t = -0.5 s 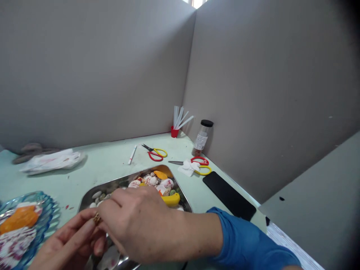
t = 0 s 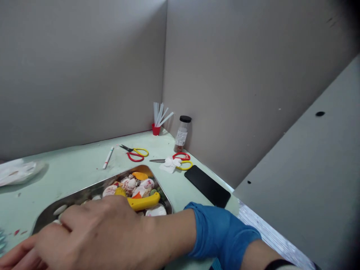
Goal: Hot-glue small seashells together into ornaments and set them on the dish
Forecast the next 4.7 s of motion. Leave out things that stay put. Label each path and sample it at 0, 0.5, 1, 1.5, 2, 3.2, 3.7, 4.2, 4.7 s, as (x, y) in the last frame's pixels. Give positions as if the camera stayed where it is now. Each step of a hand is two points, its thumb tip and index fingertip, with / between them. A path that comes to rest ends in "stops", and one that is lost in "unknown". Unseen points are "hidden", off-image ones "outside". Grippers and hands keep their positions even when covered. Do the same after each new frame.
small speckled seashell cluster: (55, 241) (58, 237) (61, 234) (59, 234) (67, 233) (66, 235) (67, 237) (73, 229) (74, 227)
right hand: (60, 250)/(61, 240) (61, 248)/(62, 239) (66, 238)/(66, 232) (70, 232)/(72, 233) (78, 222)/(80, 231) (79, 226)/(80, 238) (84, 226)/(85, 236) (86, 219)/(87, 227) (91, 218)/(89, 228)

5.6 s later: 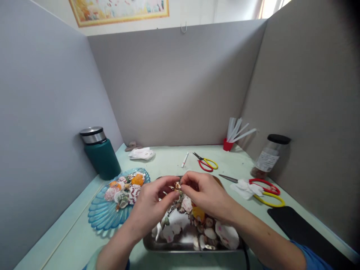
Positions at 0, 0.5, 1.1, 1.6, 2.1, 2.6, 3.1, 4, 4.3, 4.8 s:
left hand: (179, 192)/(183, 181) (173, 184)/(180, 178) (174, 185)/(182, 182) (178, 189)/(183, 183) (178, 188)/(183, 183) (176, 187)/(183, 185) (177, 187)/(178, 182) (177, 188)/(178, 182) (175, 186)/(175, 182) (174, 187)/(175, 184)
right hand: (185, 187)/(183, 191) (183, 184)/(181, 185) (181, 183)/(182, 187) (181, 185)/(181, 190) (181, 187)/(181, 191) (180, 187)/(181, 192) (181, 186)/(182, 189) (182, 186)/(183, 190) (179, 189)/(181, 188) (178, 190)/(178, 187)

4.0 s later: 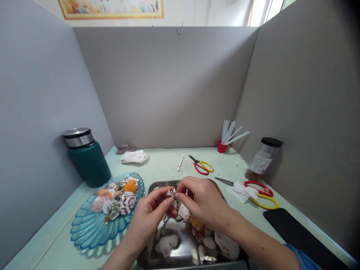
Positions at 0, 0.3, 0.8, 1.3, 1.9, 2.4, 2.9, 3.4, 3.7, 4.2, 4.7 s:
right hand: (180, 194)/(181, 198) (177, 197)/(179, 196) (176, 198)/(176, 196) (177, 196)/(174, 196) (179, 195)/(178, 196) (179, 192)/(177, 196) (179, 195)/(176, 202) (177, 196)/(170, 191) (175, 203)/(167, 194) stops

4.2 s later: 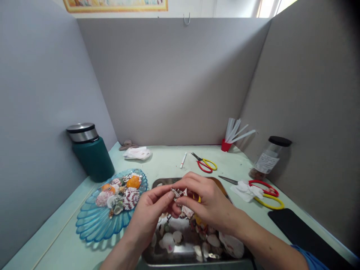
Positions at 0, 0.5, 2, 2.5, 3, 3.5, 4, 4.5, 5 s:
left hand: (176, 193)/(181, 187) (175, 192)/(177, 190) (178, 195)/(178, 190) (177, 195)/(177, 192) (177, 194)/(179, 191) (174, 191)/(177, 186) (173, 191)/(175, 188) (174, 189)/(178, 194) (174, 192)/(176, 195)
right hand: (180, 198)/(172, 191) (180, 201)/(172, 190) (179, 202)/(174, 191) (178, 204)/(171, 189) (179, 202)/(171, 190) (181, 199)/(174, 188) (178, 203)/(177, 189) (177, 203)/(176, 192) (176, 205)/(174, 193)

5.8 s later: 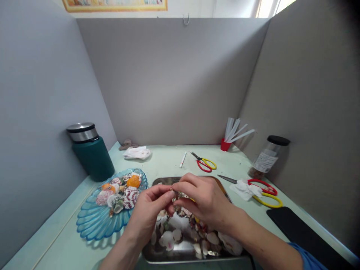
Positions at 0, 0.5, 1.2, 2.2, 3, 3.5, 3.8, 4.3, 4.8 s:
right hand: (178, 198)/(173, 190) (178, 199)/(172, 188) (176, 200)/(172, 189) (178, 200)/(170, 187) (179, 201)/(178, 191) (180, 195)/(181, 194) (181, 197)/(176, 192) (181, 196)/(179, 197) (181, 193)/(174, 194)

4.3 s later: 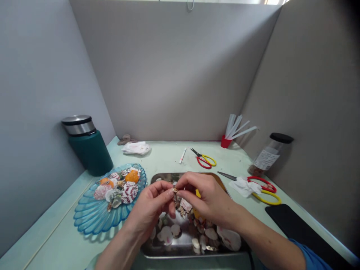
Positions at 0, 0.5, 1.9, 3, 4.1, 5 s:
small speckled seashell cluster: (175, 191) (173, 188) (176, 189) (177, 187) (176, 198) (175, 200)
steel thermos lid with black rim: (79, 125) (79, 125) (79, 125) (79, 125) (79, 121) (85, 109)
left hand: (178, 189)/(176, 192) (177, 189)/(175, 193) (176, 189)/(176, 190) (177, 187)/(182, 185) (97, 122)/(80, 118) (101, 115)/(88, 102)
right hand: (180, 192)/(178, 193) (180, 190)/(173, 190) (182, 190)/(178, 190) (181, 192)/(177, 189) (181, 199)/(181, 202) (180, 200)/(181, 205)

